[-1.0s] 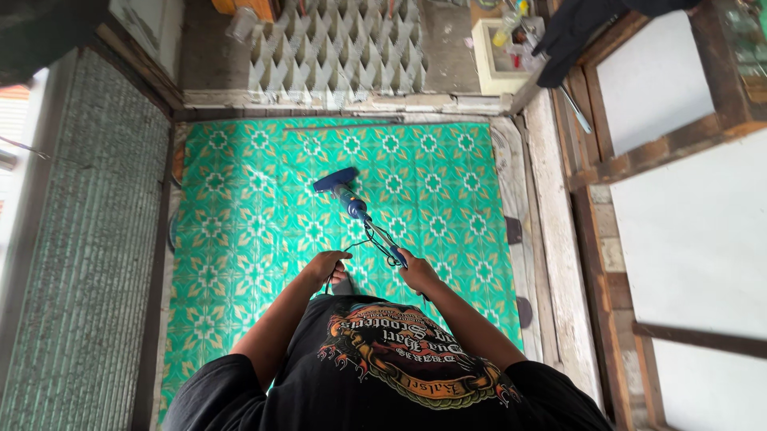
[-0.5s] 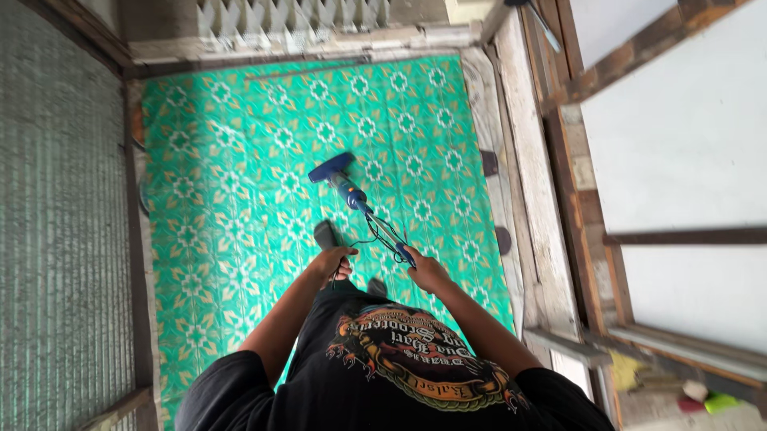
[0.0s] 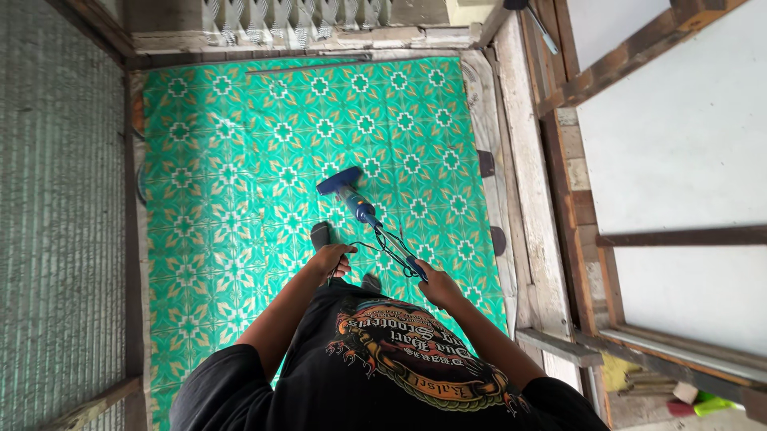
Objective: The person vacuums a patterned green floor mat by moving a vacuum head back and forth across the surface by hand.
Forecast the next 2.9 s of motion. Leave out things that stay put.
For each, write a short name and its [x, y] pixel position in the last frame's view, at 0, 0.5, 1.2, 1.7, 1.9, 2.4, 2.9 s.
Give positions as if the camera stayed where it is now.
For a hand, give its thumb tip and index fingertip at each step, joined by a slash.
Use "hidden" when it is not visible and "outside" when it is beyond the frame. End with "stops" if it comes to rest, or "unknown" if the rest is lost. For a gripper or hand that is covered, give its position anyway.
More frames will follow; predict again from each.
blue stick vacuum cleaner: [364, 213] [355, 190] [345, 159] [355, 165] [349, 156] [339, 148] [354, 188]
black power cord: [358, 244] [345, 232] [334, 205] [335, 196] [333, 196] [329, 200] [345, 226]
left hand: [348, 247]/[356, 251] [333, 242]/[342, 245] [325, 217]/[332, 220] [322, 203]/[331, 207] [319, 206]/[329, 210] [319, 215]/[327, 218] [332, 237]/[339, 241]
right hand: [423, 284]/[420, 258] [410, 255]/[408, 231] [403, 219]/[400, 196] [416, 224]/[412, 202] [418, 216]/[413, 195] [395, 201]/[392, 180] [409, 250]/[407, 228]

